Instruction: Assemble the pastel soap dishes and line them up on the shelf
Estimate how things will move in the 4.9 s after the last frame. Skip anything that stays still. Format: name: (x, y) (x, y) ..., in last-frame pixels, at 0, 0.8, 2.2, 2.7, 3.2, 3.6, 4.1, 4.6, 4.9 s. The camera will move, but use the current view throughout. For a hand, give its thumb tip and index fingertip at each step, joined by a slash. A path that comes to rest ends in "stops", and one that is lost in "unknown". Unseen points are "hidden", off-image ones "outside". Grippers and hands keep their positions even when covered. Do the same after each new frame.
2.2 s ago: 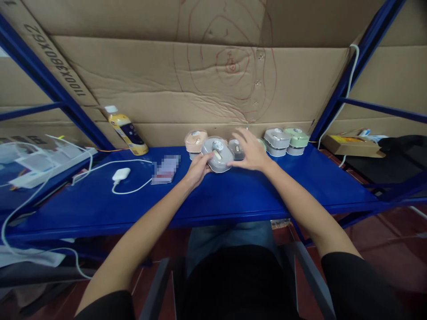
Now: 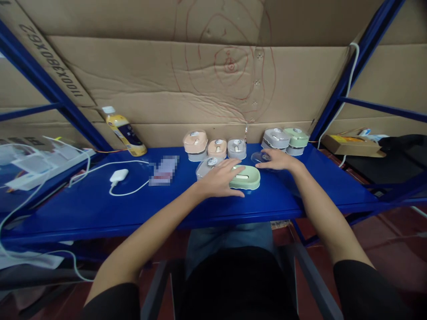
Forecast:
green soap dish: (246, 178) (248, 176) (251, 179) (250, 183) (246, 180) (246, 179) (246, 175) (260, 159) (259, 158)
clear lid of green dish: (260, 157) (261, 160) (261, 150) (252, 164) (246, 174) (245, 174) (246, 171) (261, 155) (259, 155)
left hand: (242, 193)/(243, 169) (248, 185)/(248, 177) (252, 190)/(245, 178) (250, 197)/(240, 163) (249, 193)/(234, 157) (248, 191)/(234, 158) (246, 189)/(234, 157) (234, 168)/(234, 158) (231, 167)/(230, 156)
right hand: (255, 166)/(259, 153) (258, 173)/(259, 158) (253, 159)/(258, 141) (250, 180)/(242, 157) (245, 193)/(231, 169) (244, 193)/(229, 168) (254, 188)/(243, 164) (257, 164)/(273, 156) (255, 172)/(270, 173)

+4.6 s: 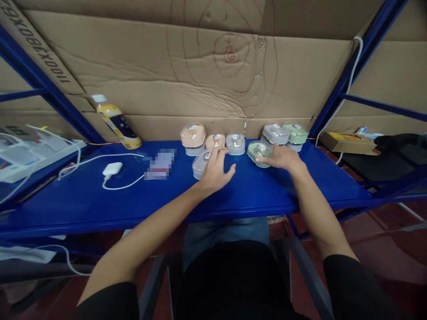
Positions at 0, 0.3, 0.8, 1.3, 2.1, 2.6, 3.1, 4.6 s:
gray soap dish with clear lid: (202, 164) (202, 164) (214, 162) (238, 172) (241, 161) (249, 132) hidden (250, 134)
green soap dish: (260, 155) (259, 154) (254, 145) stops
clear lid of green dish: (260, 151) (259, 151) (255, 139) (255, 139) (255, 139) hidden hidden hidden
gray soap dish tray: (236, 143) (236, 143) (236, 143) (236, 143) (236, 143) (236, 143) (236, 143) (236, 159)
clear lid of gray dish: (236, 140) (236, 140) (236, 140) (236, 140) (236, 140) hidden hidden (238, 156)
left hand: (233, 164)/(233, 153) (229, 162)/(228, 151) (221, 170)/(203, 150) (234, 190)/(235, 153) (234, 171)/(226, 146) (247, 136)/(245, 139) unknown
right hand: (256, 160)/(272, 153) (254, 168)/(268, 169) (249, 165)/(253, 161) (239, 188)/(230, 157) (239, 171)/(237, 146) (242, 141)/(254, 126) (249, 127)/(260, 121) (247, 130)/(245, 132)

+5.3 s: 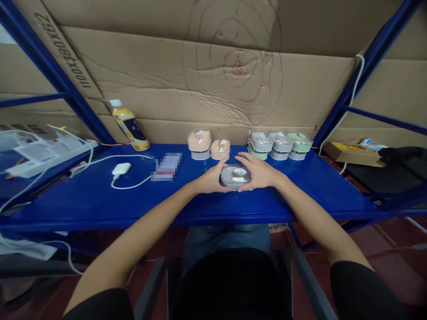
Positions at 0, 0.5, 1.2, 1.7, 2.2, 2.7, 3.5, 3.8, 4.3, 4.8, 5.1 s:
gray soap dish tray: (236, 177) (239, 180) (223, 165) (241, 180) (238, 177) (237, 176) (237, 177) (237, 177) (236, 177) (243, 172) (245, 171)
clear lid of gray dish: (236, 173) (254, 151) (256, 149) (256, 149) (239, 171) (237, 172) (237, 173) (237, 173) (236, 173) (243, 168) (246, 167)
left hand: (232, 192)/(232, 156) (233, 193)/(237, 168) (222, 172)/(219, 169) (236, 190)/(238, 173) (236, 190)/(229, 156) (235, 189)/(229, 155) (235, 190)/(230, 156) (234, 190)/(230, 157) (234, 190)/(231, 158) (225, 172)/(223, 159) (223, 165)/(224, 159)
right hand: (238, 192)/(232, 159) (247, 163)/(248, 149) (251, 152)/(253, 150) (250, 155)/(252, 148) (241, 187)/(235, 165) (236, 188)/(230, 165) (235, 187)/(230, 165) (235, 187)/(229, 165) (234, 188)/(229, 165) (247, 188)/(242, 161) (253, 184)/(261, 173)

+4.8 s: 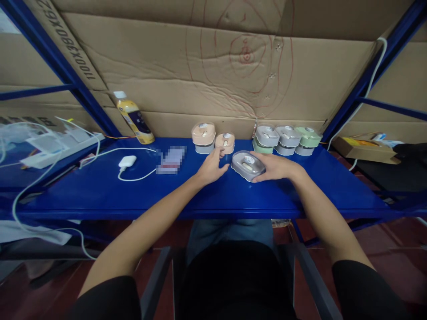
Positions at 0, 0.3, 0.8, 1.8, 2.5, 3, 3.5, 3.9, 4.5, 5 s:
gray soap dish tray: (248, 166) (250, 165) (245, 155) (242, 150) (243, 142) stops
clear lid of gray dish: (248, 163) (250, 162) (244, 153) (242, 147) (243, 140) stops
peach soap dish tray: (225, 143) (225, 143) (225, 141) (224, 142) (226, 156) (238, 169) (244, 170) (229, 156) (248, 173) (250, 171)
clear lid of peach dish: (225, 140) (225, 140) (225, 138) (224, 138) (226, 152) (238, 165) (275, 151) (267, 158) (272, 148) (253, 164)
left hand: (229, 167)/(227, 153) (227, 159)/(229, 153) (229, 157)/(233, 142) (233, 158)/(234, 142) (233, 164)/(221, 152) (234, 185)/(241, 154) (239, 177)/(244, 171) (227, 159)/(224, 164) (241, 186)/(247, 161) (246, 186)/(244, 146)
right hand: (252, 183)/(246, 156) (257, 178)/(266, 167) (234, 182)/(239, 179) (245, 160)/(241, 150) (237, 156)/(235, 147) (235, 182)/(228, 154) (265, 158)/(267, 147) (262, 165)/(264, 156) (261, 157)/(264, 145) (248, 178)/(245, 159)

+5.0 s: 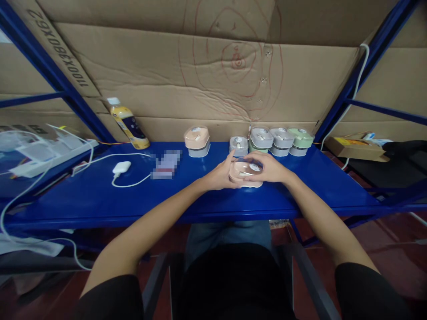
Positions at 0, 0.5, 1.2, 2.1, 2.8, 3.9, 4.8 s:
peach soap dish tray: (246, 173) (242, 173) (238, 139) (238, 139) stops
clear lid of peach dish: (248, 166) (242, 169) (238, 136) (238, 134) stops
peach soap dish tray: (196, 138) (196, 138) (196, 138) (200, 138) (195, 138) (195, 138) (200, 128)
clear lid of peach dish: (196, 134) (196, 134) (196, 134) (199, 133) (195, 134) (195, 134) (200, 124)
left hand: (242, 188)/(239, 148) (238, 186)/(240, 158) (216, 149)/(209, 129) (205, 148)/(199, 134) (226, 150)/(218, 130) (246, 149)/(235, 131) (204, 139)/(190, 120)
right hand: (243, 180)/(240, 161) (244, 188)/(236, 159) (236, 149)/(244, 132) (231, 139)/(243, 131) (242, 144)/(238, 135) (242, 146)/(239, 133) (238, 151)/(245, 159)

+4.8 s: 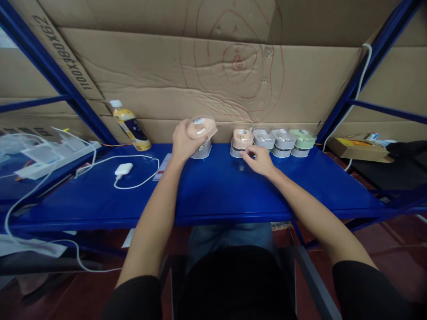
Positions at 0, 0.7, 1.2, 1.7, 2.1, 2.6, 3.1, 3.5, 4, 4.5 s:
peach soap dish tray: (202, 130) (237, 174) (235, 162) (229, 160) (243, 178) (242, 174) (242, 173) (240, 172) (237, 173) (236, 172)
clear lid of peach dish: (202, 125) (242, 158) (259, 155) (261, 155) (261, 154) (259, 155) (243, 168) (241, 169) (238, 169) (237, 168)
white soap dish base: hidden (238, 181) (238, 181) (238, 181) (238, 181) (246, 184) (247, 185) (247, 184) hidden hidden
left hand: (205, 140)/(191, 122) (231, 185)/(237, 158) (232, 166)/(232, 169) (229, 165)/(226, 164) (238, 191)/(241, 174) (240, 190)/(240, 164) (243, 189)/(233, 149) (240, 189)/(236, 150) (240, 187)/(238, 157) (238, 188)/(237, 157)
right hand: (240, 152)/(246, 160) (241, 169)/(241, 153) (255, 161)/(259, 153) (255, 162)/(261, 156) (255, 162)/(261, 155) (253, 163)/(259, 156) (238, 185)/(231, 161) (235, 185)/(231, 162) (234, 184)/(230, 161) (230, 184)/(230, 162)

